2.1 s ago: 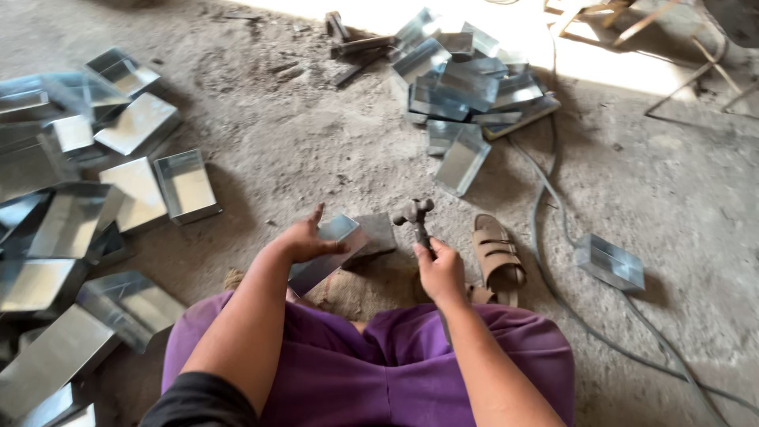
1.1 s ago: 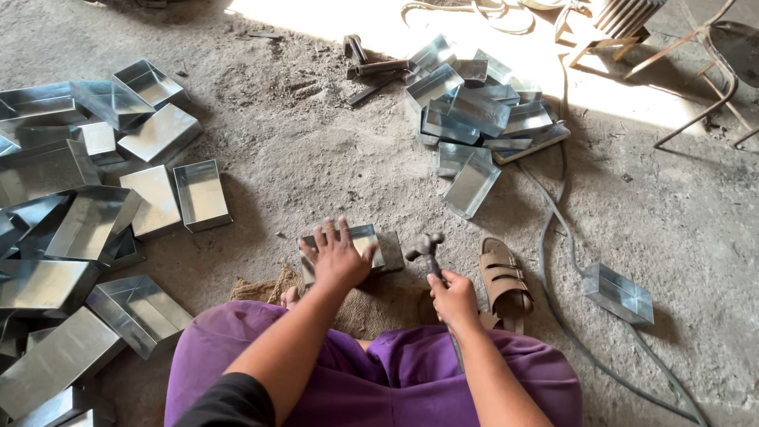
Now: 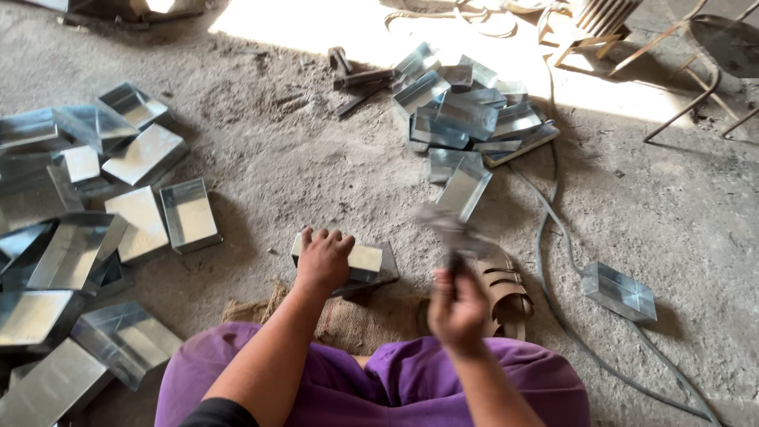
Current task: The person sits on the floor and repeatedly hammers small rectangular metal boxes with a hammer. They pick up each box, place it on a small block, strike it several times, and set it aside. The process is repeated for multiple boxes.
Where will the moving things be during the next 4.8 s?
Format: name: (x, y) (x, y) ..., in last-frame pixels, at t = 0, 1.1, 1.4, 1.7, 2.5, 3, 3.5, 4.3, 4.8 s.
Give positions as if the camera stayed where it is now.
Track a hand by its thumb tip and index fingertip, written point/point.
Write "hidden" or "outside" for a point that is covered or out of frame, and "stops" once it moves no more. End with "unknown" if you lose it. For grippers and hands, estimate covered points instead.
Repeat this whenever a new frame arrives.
ball-peen hammer: (455, 261) (390, 224) (500, 226) (391, 245) (405, 260) (421, 266) (475, 261) (387, 277) (394, 271)
rectangular sheet-metal box: (340, 260) (383, 258) (385, 263) (374, 261) (326, 265) (333, 262) (320, 279) (311, 278) (314, 261)
left hand: (338, 253)/(347, 245) (355, 261)/(356, 247) (355, 261)/(357, 243) (348, 260)/(351, 243) (331, 253)/(338, 248) (341, 297)/(339, 232) (328, 280)/(311, 236) (325, 273)/(298, 240) (319, 292)/(317, 231)
right hand: (441, 276)/(437, 270) (391, 245)/(393, 236) (464, 255)/(464, 227) (390, 260)/(393, 250) (401, 271)/(403, 267) (410, 274)/(411, 264) (468, 282)/(460, 279) (382, 279)/(386, 271) (386, 277)/(389, 274)

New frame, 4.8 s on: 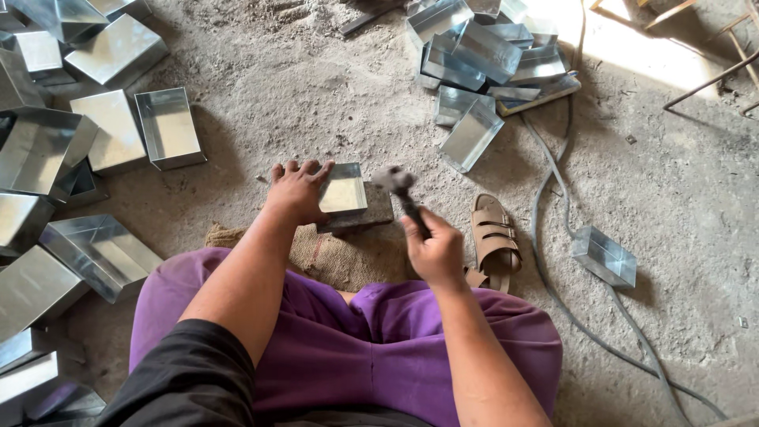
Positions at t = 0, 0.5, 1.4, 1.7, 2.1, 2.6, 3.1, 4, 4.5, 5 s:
ball-peen hammer: (413, 211) (417, 207) (436, 204) (435, 204) (433, 202) (400, 225) (395, 224) (373, 231) (407, 230) (463, 188)
rectangular sheet-metal box: (325, 191) (331, 192) (330, 195) (314, 194) (314, 190) (325, 181) (324, 179) (321, 180) (350, 172) (389, 180)
left hand: (327, 223)/(331, 158) (331, 225)/(332, 160) (312, 203)/(330, 150) (304, 177)/(252, 149) (303, 181)/(290, 187) (303, 161)/(291, 171) (301, 159)/(292, 173) (300, 161)/(291, 173) (320, 167)/(319, 157) (351, 186)/(345, 161)
right hand: (403, 217)/(407, 214) (409, 217)/(412, 215) (427, 209)/(425, 210) (426, 207)/(423, 208) (423, 206)/(420, 209) (387, 233)/(394, 218) (385, 233)/(391, 222) (371, 238)/(377, 231) (398, 241)/(407, 241) (458, 215)/(476, 182)

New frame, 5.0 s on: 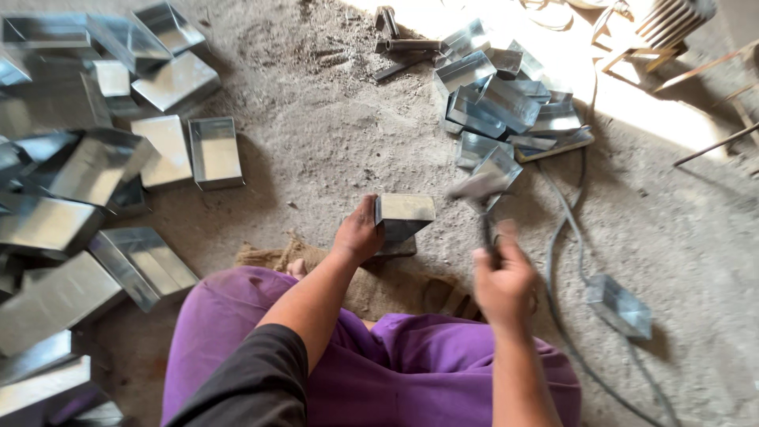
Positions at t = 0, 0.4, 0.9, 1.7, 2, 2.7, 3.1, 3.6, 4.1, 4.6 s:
ball-peen hammer: (487, 229) (476, 192) (442, 191) (466, 262) (420, 288) (420, 286) (421, 274) (442, 258) (443, 270) (509, 233)
rectangular sheet-metal box: (404, 218) (413, 215) (415, 215) (391, 215) (383, 221) (596, 88) (552, 109) stops
rectangular sheet-metal box: (142, 266) (142, 266) (142, 266) (142, 266) (142, 266) (142, 266) (142, 266) (142, 266) (215, 235) (383, 220)
left hand: (378, 219)/(375, 196) (379, 213)/(379, 196) (380, 214)/(380, 195) (369, 206)/(361, 197) (365, 209)/(363, 199) (541, 116)/(543, 129) (307, 284)/(297, 258) (187, 290)/(165, 295) (222, 241)/(216, 259) (354, 205)/(355, 191)
right hand: (481, 253)/(499, 225) (454, 212)/(460, 205) (432, 213)/(435, 203) (452, 274)/(451, 273) (412, 293)/(418, 284) (415, 303)/(423, 285) (416, 300)/(423, 284) (433, 279)/(436, 265) (445, 283)/(441, 284) (496, 272)/(503, 257)

